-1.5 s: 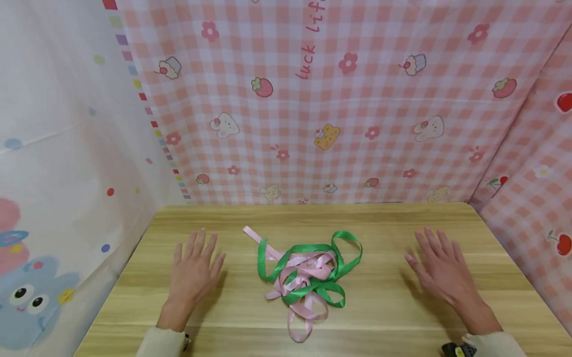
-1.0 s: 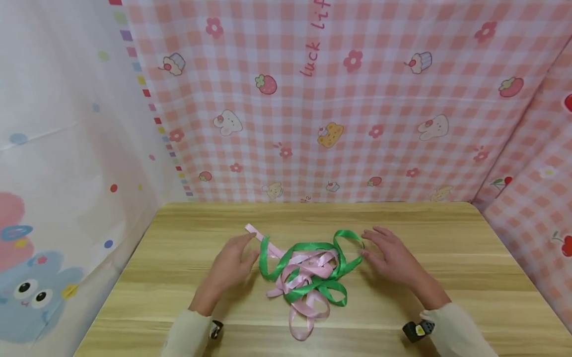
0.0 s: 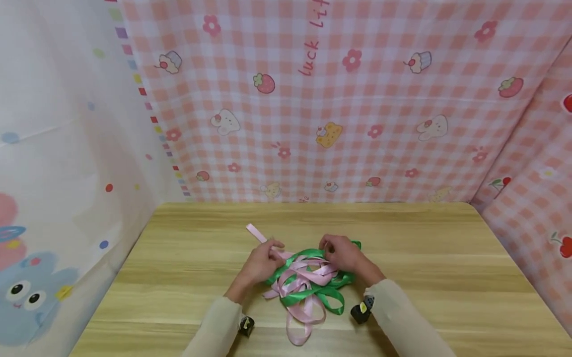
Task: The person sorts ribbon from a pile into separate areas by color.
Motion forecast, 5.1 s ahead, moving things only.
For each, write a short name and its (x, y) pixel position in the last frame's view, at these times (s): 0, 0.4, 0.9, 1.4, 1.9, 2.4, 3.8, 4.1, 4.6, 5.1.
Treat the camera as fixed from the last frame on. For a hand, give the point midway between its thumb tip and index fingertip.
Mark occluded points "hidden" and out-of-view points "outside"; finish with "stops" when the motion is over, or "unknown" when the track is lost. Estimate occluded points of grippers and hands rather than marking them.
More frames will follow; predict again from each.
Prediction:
green satin ribbon: (308, 253) (304, 242) (299, 243) (299, 241) (303, 247) (308, 245) (309, 215) stops
left hand: (283, 250) (280, 236) (277, 222) (253, 227) (225, 235) (211, 230) (215, 212) (218, 212) (218, 212) (232, 206)
right hand: (320, 249) (321, 241) (319, 243) (347, 232) (379, 236) (401, 239) (397, 211) (397, 213) (398, 211) (376, 221)

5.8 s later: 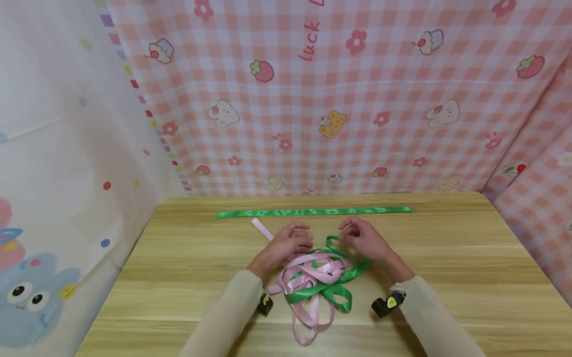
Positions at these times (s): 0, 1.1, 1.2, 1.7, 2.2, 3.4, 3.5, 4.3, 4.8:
green satin ribbon: (349, 275) (323, 238) (324, 238) (318, 221) (320, 230) (312, 241) (312, 244) (312, 225) (312, 218)
left hand: (309, 231) (309, 222) (312, 223) (292, 214) (268, 219) (211, 228) (210, 229) (212, 221) (213, 215)
right hand: (338, 231) (336, 233) (339, 231) (363, 212) (379, 219) (408, 237) (409, 239) (406, 215) (403, 210)

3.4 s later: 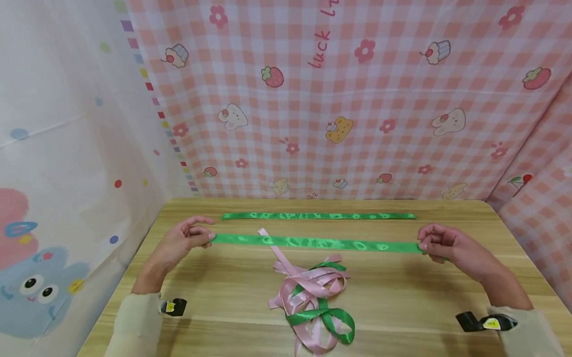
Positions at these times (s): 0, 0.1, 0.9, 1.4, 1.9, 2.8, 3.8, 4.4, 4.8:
green satin ribbon: (317, 243) (317, 246) (317, 228) (317, 222) stops
green satin ribbon: (323, 311) (323, 311) (323, 311) (323, 311) (323, 311) (323, 311) (323, 315) (294, 284) (299, 233)
left hand: (218, 228) (216, 229) (217, 221) (219, 216) (221, 216) (240, 219) (309, 258) (310, 242) (278, 225)
right hand: (412, 242) (413, 244) (410, 221) (408, 216) (408, 217) (377, 228) (318, 254) (333, 233) (386, 208)

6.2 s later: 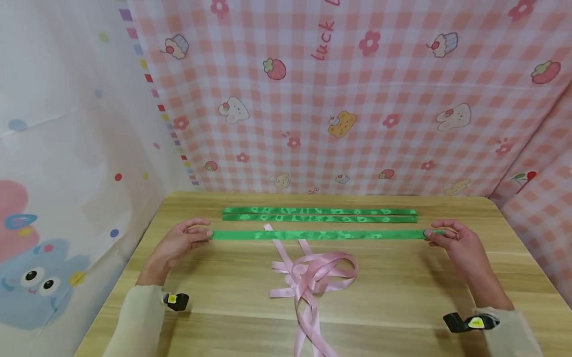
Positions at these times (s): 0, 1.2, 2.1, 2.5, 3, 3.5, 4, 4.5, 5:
green satin ribbon: (318, 235) (318, 223) stops
pink satin ribbon: (302, 287) (302, 287) (302, 287) (302, 287) (302, 274) (298, 277) (299, 277) (303, 271) (306, 260)
left hand: (214, 226) (220, 215) (244, 216) (292, 254) (289, 263) (292, 261) (293, 261) (293, 255) (276, 244)
right hand: (420, 225) (409, 218) (391, 222) (315, 252) (303, 263) (298, 269) (299, 270) (304, 269) (318, 249)

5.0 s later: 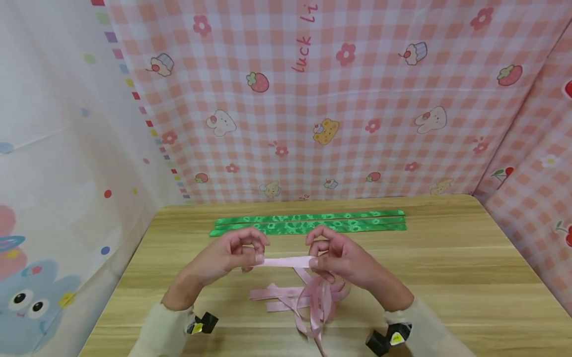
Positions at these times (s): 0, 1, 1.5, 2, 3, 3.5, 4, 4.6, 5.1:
pink satin ribbon: (290, 262) (300, 241) (306, 245) (310, 247) (313, 246) (313, 249) stops
left hand: (265, 250) (225, 234) (214, 238) (209, 243) (205, 241) (206, 244) (205, 246) (205, 242) (259, 248)
right hand: (307, 252) (366, 228) (394, 232) (409, 235) (417, 234) (416, 235) (417, 237) (410, 234) (338, 288)

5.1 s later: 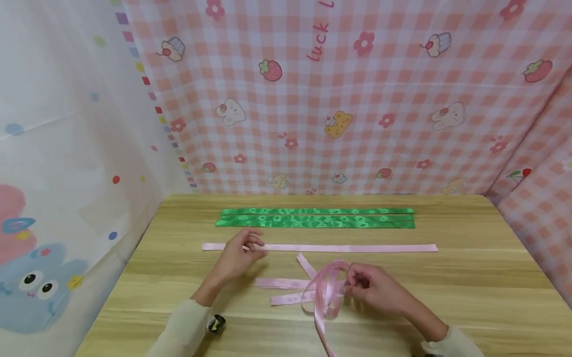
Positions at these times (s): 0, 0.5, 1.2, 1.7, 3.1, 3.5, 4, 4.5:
pink satin ribbon: (324, 275) (320, 285) (323, 275) (305, 261) (303, 262) (303, 256) (307, 249) (312, 248)
left hand: (265, 241) (308, 287) (312, 266) (291, 243) (258, 241) (247, 235) (233, 234) (233, 238)
right hand: (344, 285) (321, 308) (332, 273) (315, 259) (346, 264) (351, 256) (372, 246) (390, 243)

